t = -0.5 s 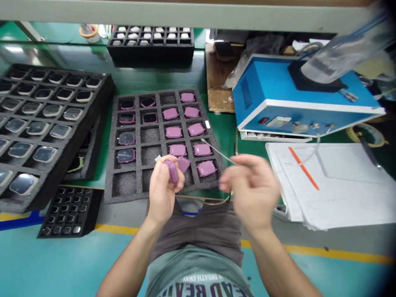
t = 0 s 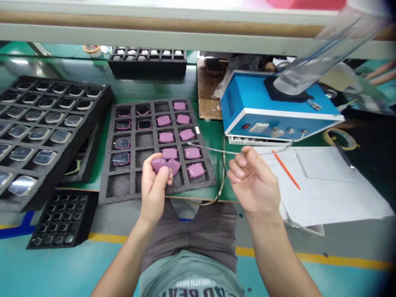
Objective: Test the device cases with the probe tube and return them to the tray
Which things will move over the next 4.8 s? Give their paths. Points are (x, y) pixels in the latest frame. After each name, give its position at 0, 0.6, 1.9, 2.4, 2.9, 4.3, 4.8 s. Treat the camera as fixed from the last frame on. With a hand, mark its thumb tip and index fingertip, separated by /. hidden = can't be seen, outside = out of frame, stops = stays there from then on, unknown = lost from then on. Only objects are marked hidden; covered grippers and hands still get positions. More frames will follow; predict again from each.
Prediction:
purple watch case: (160, 165) (191, 152) (195, 154) (195, 154) (193, 152) stops
clear probe tube: (251, 153) (272, 157) (269, 166) (269, 165) (271, 162) stops
left hand: (167, 165)/(163, 157) (196, 155)/(187, 149) (200, 160)/(193, 147) (201, 160)/(194, 148) (198, 159)/(189, 148) stops
right hand: (246, 149)/(240, 151) (230, 142)/(225, 143) (213, 156)/(211, 152) (213, 155)/(212, 152) (212, 151)/(209, 151) (212, 151)/(206, 150) (211, 150)/(206, 149)

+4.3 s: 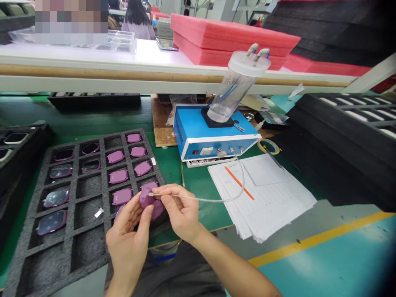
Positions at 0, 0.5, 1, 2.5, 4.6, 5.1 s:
purple watch case: (146, 197) (146, 197) (134, 203) (130, 215) outside outside
orange stick tool: (239, 183) (239, 183) (239, 183) (158, 225) hidden hidden
left hand: (152, 205)/(141, 194) (152, 205)/(142, 193) (155, 206)/(132, 190) (115, 213)/(138, 218) outside outside
right hand: (162, 197)/(157, 197) (161, 196)/(156, 195) (249, 205)/(245, 203) (165, 225)/(162, 228) unknown

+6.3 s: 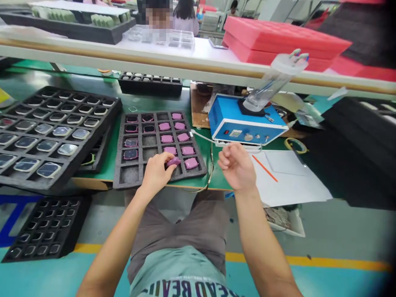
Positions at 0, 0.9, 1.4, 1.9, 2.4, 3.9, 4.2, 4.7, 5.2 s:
purple watch case: (174, 162) (131, 148) (160, 149) (162, 155) (159, 155) (156, 155) (158, 152) (174, 144) (176, 146)
clear probe tube: (229, 146) (213, 157) (213, 157) (213, 157) (213, 157) (226, 161) (225, 144) (234, 160) (224, 146)
small silver-white plug: hidden hidden (175, 145) (164, 150) hidden hidden hidden hidden hidden
left hand: (174, 164)/(175, 159) (137, 150)/(134, 150) (161, 148)/(165, 147) (165, 153)/(168, 150) (167, 153)/(166, 152) (169, 155)/(162, 153) (164, 152)/(161, 149) (177, 150)/(169, 143) (180, 153)/(175, 147)
right hand: (230, 145)/(230, 147) (154, 156)/(155, 157) (179, 146)/(178, 148) (176, 157)/(163, 152) (173, 162)/(158, 155) (232, 153)/(233, 158) (200, 139)/(201, 136) (212, 160)/(207, 154) (193, 145)/(193, 146)

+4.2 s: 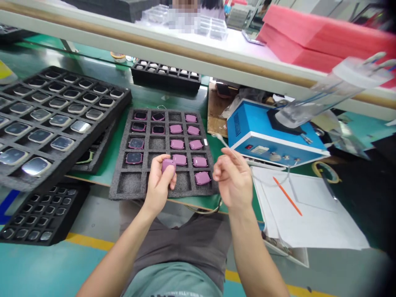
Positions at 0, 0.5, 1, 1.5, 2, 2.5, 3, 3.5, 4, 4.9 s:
purple watch case: (168, 166) (185, 159) (188, 161) (191, 162) (192, 163) (192, 162) (189, 162) stops
clear probe tube: (260, 172) (266, 193) (256, 173) (253, 172) (252, 172) (252, 171) (257, 168) (266, 167) stops
left hand: (174, 164)/(170, 159) (190, 163)/(181, 152) (193, 167)/(187, 158) (195, 167)/(191, 158) (196, 168)/(192, 159) (194, 168)/(192, 158) (193, 167)/(188, 156) (194, 165)/(186, 155) stops
right hand: (223, 156)/(223, 151) (234, 185)/(227, 175) (212, 161)/(210, 161) (210, 165)/(205, 162) (209, 165)/(205, 162) (209, 166)/(205, 162) (209, 162)/(205, 159) stops

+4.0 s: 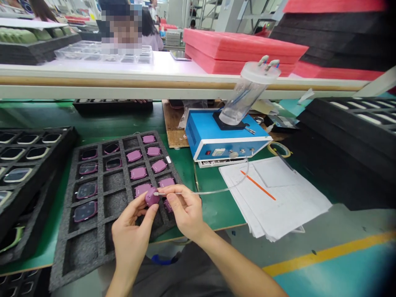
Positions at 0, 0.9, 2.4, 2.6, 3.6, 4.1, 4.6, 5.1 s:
purple watch case: (152, 197) (152, 197) (151, 197) (153, 207) (149, 217) stops
purple watch case: (113, 163) (113, 163) (113, 163) (113, 163) (144, 184) (161, 196) stops
clear probe tube: (217, 191) (217, 190) (218, 191) (228, 200) (234, 197) (227, 202) stops
left hand: (156, 204)/(148, 193) (155, 204)/(147, 193) (154, 202)/(146, 192) (148, 211)/(152, 196) (146, 183)/(145, 175) (167, 202)/(162, 192) stops
right hand: (169, 194)/(161, 194) (168, 193)/(161, 194) (167, 195)/(160, 193) (181, 194)/(174, 194) (180, 193)/(175, 192) (175, 198)/(170, 196) stops

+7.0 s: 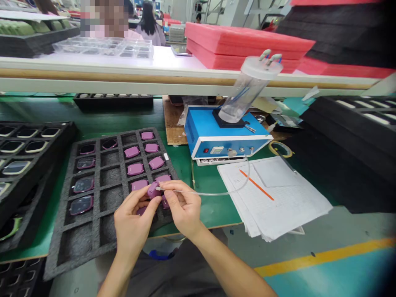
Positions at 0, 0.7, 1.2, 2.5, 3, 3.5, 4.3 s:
purple watch case: (155, 191) (154, 192) (154, 190) (154, 191) (133, 155) (130, 144) (130, 144)
purple watch case: (110, 144) (110, 144) (110, 144) (110, 144) (110, 144) (125, 161) (157, 197)
clear probe tube: (218, 194) (218, 194) (219, 193) (218, 193) (226, 200) (228, 199) (223, 199)
left hand: (161, 197)/(155, 186) (160, 197)/(155, 187) (160, 197)/(154, 186) (160, 196)/(154, 186) (133, 160)/(135, 151) (133, 167)/(135, 162) (161, 200)/(157, 193)

